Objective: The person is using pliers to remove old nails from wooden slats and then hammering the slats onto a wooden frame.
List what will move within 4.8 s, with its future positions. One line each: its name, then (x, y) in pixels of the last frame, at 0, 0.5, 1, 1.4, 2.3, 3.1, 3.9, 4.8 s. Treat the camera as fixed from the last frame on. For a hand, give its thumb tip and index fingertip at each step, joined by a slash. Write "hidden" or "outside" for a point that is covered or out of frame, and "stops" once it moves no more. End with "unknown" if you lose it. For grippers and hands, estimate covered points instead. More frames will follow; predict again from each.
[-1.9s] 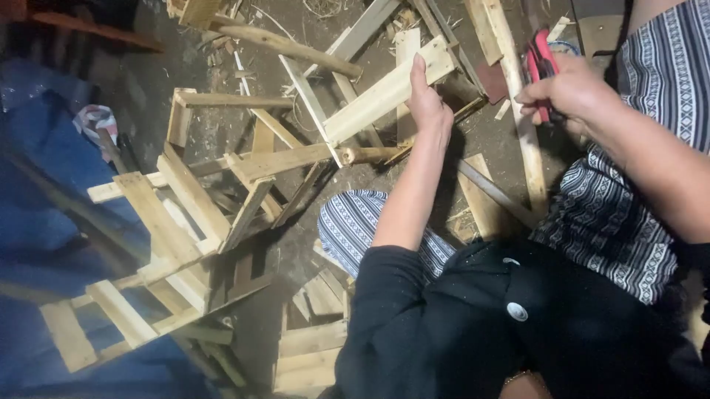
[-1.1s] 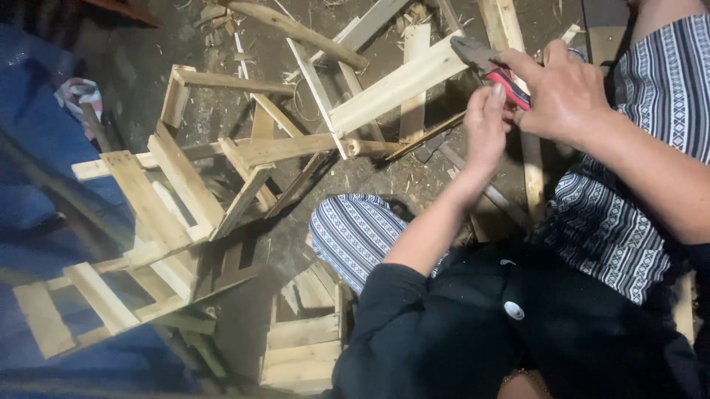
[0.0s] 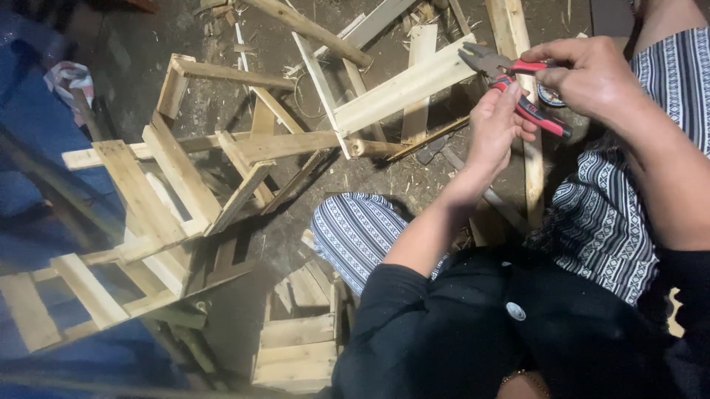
red-handled pliers: (513, 84) (511, 81) (498, 68) (502, 70) (500, 65) (527, 108) (498, 139) hidden
wide pale wooden slat: (404, 86) (404, 86) (404, 86) (404, 86) (404, 93) (417, 79) stops
left hand: (514, 88)/(524, 92) (508, 84)/(519, 89) (507, 81)/(516, 90) (457, 77)/(471, 95) (453, 69)/(461, 69) (481, 85)/(459, 90) (332, 137)/(335, 111) (338, 136)/(343, 118)
right hand: (550, 79)/(528, 58) (546, 76)/(528, 55) (537, 115)/(541, 43) (542, 80)/(550, 34) (545, 100)/(549, 56) (520, 148)/(523, 145) (512, 160)/(523, 139) (398, 101)/(393, 107)

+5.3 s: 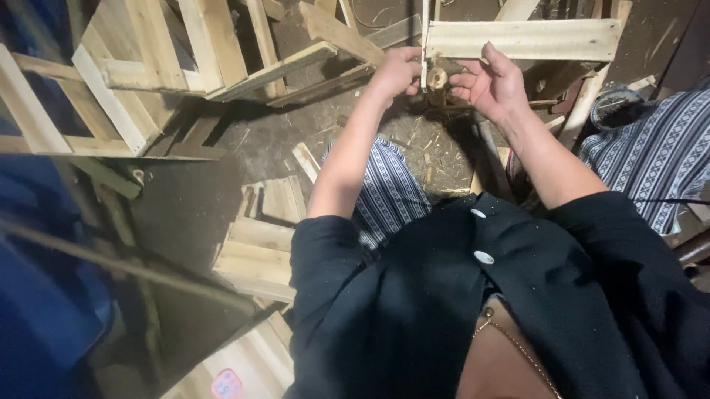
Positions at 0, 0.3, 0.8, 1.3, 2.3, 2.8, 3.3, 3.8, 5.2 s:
left hand: (419, 67)/(425, 52) (418, 63)/(423, 52) (414, 43)/(422, 52) (413, 40)/(417, 41) (416, 47)/(418, 48) (417, 49)/(418, 44) (414, 51)/(419, 44) (414, 52)/(419, 50) (423, 60)/(420, 50)
right hand: (491, 46)/(461, 57) (488, 46)/(460, 53) (480, 52)/(459, 56) (474, 59)/(459, 69) (475, 62)/(466, 69) (471, 57)/(458, 64) (479, 51)/(472, 50) (478, 49)/(472, 50) (476, 90)/(487, 93)

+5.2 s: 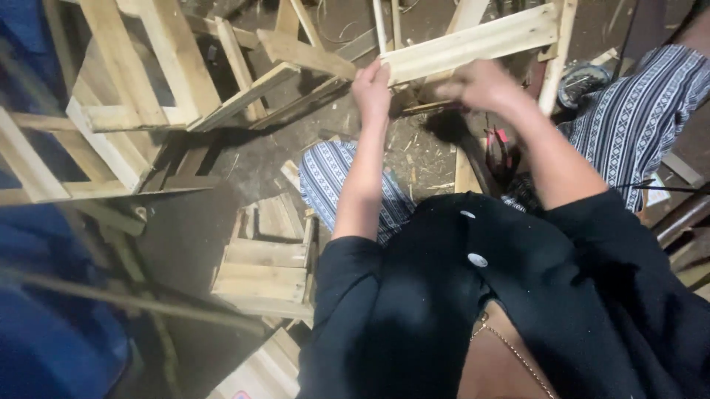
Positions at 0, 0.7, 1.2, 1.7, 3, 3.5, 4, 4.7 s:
right hand: (439, 90)/(452, 90) (553, 14)/(553, 20) (549, 17)/(549, 17) (537, 13)/(548, 13) (541, 14)/(547, 22) (537, 14)/(547, 18) (538, 17)/(541, 17) (539, 13)/(543, 13)

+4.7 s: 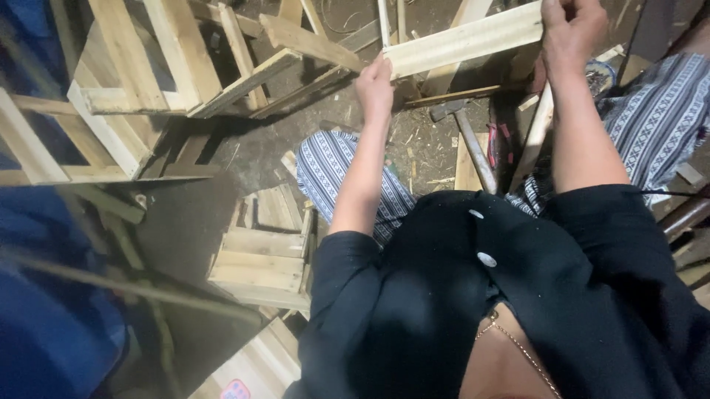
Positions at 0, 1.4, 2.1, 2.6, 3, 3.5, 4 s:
wide pale wooden slat: (467, 40) (461, 36) (465, 35) (457, 37) (453, 39) (449, 41) (448, 46)
left hand: (386, 63)/(384, 51) (377, 64)/(376, 51) (379, 62)/(376, 49) (512, 36)/outside (513, 36)/(507, 0) (510, 35)/outside (505, 37)/(497, 2)
right hand: outside (550, 8)/(548, 23) (543, 18)/(542, 12) (540, 18)/(540, 1) (548, 22)/(538, 8) (561, 21)/(547, 25) (601, 96)/(599, 88)

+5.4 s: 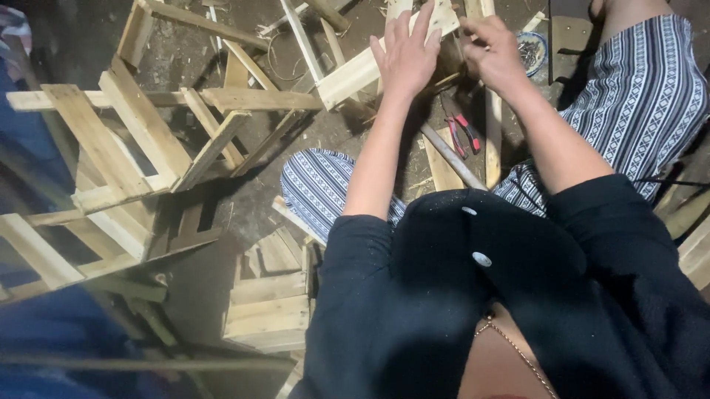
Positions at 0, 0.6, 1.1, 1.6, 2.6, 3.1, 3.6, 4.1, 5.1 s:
small metal nail: hidden hidden hidden hidden hidden hidden hidden (512, 36) (458, 22)
left hand: (437, 33)/(427, 3) (437, 31)/(423, 4) (438, 36)/(424, 9) (438, 41)/(427, 8) (436, 48)/(427, 11) (435, 50)/(427, 14) (437, 48)/(428, 11) (441, 46)/(432, 9) (440, 46)/(432, 22)

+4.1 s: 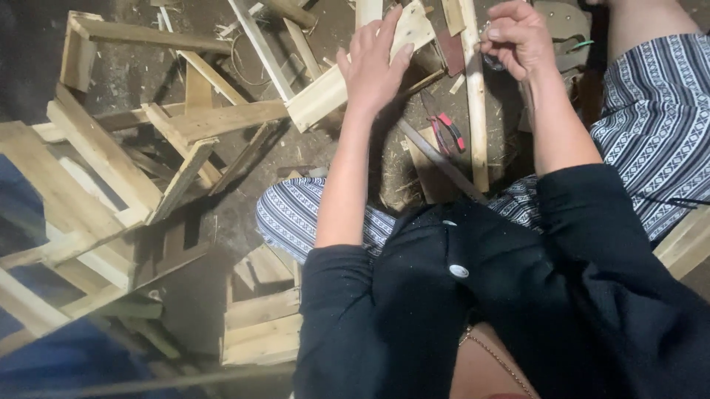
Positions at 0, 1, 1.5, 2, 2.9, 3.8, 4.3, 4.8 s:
wide pale wooden slat: (359, 67) (359, 67) (356, 69) (357, 69) (348, 83) (357, 70) stops
hammer with wooden handle: (432, 153) (432, 153) (432, 153) (432, 153) (423, 141) (444, 131) (524, 95) (449, 60)
small metal nail: (484, 32) (423, 26) (414, 32) (417, 32) hidden hidden hidden hidden
left hand: (409, 51)/(396, 12) (408, 51)/(397, 26) (416, 50)/(415, 44) (418, 45)/(417, 51) (415, 43)/(406, 45) (420, 37)/(416, 44) (423, 35)/(417, 47) (412, 44)/(416, 38)
right hand: (493, 33)/(496, 16) (427, 30)/(429, 26) (416, 35)/(424, 31) (424, 41)/(419, 33) (432, 155)/(437, 136) (498, 164)/(493, 144) (512, 122)/(532, 93) (473, 67)/(457, 20)

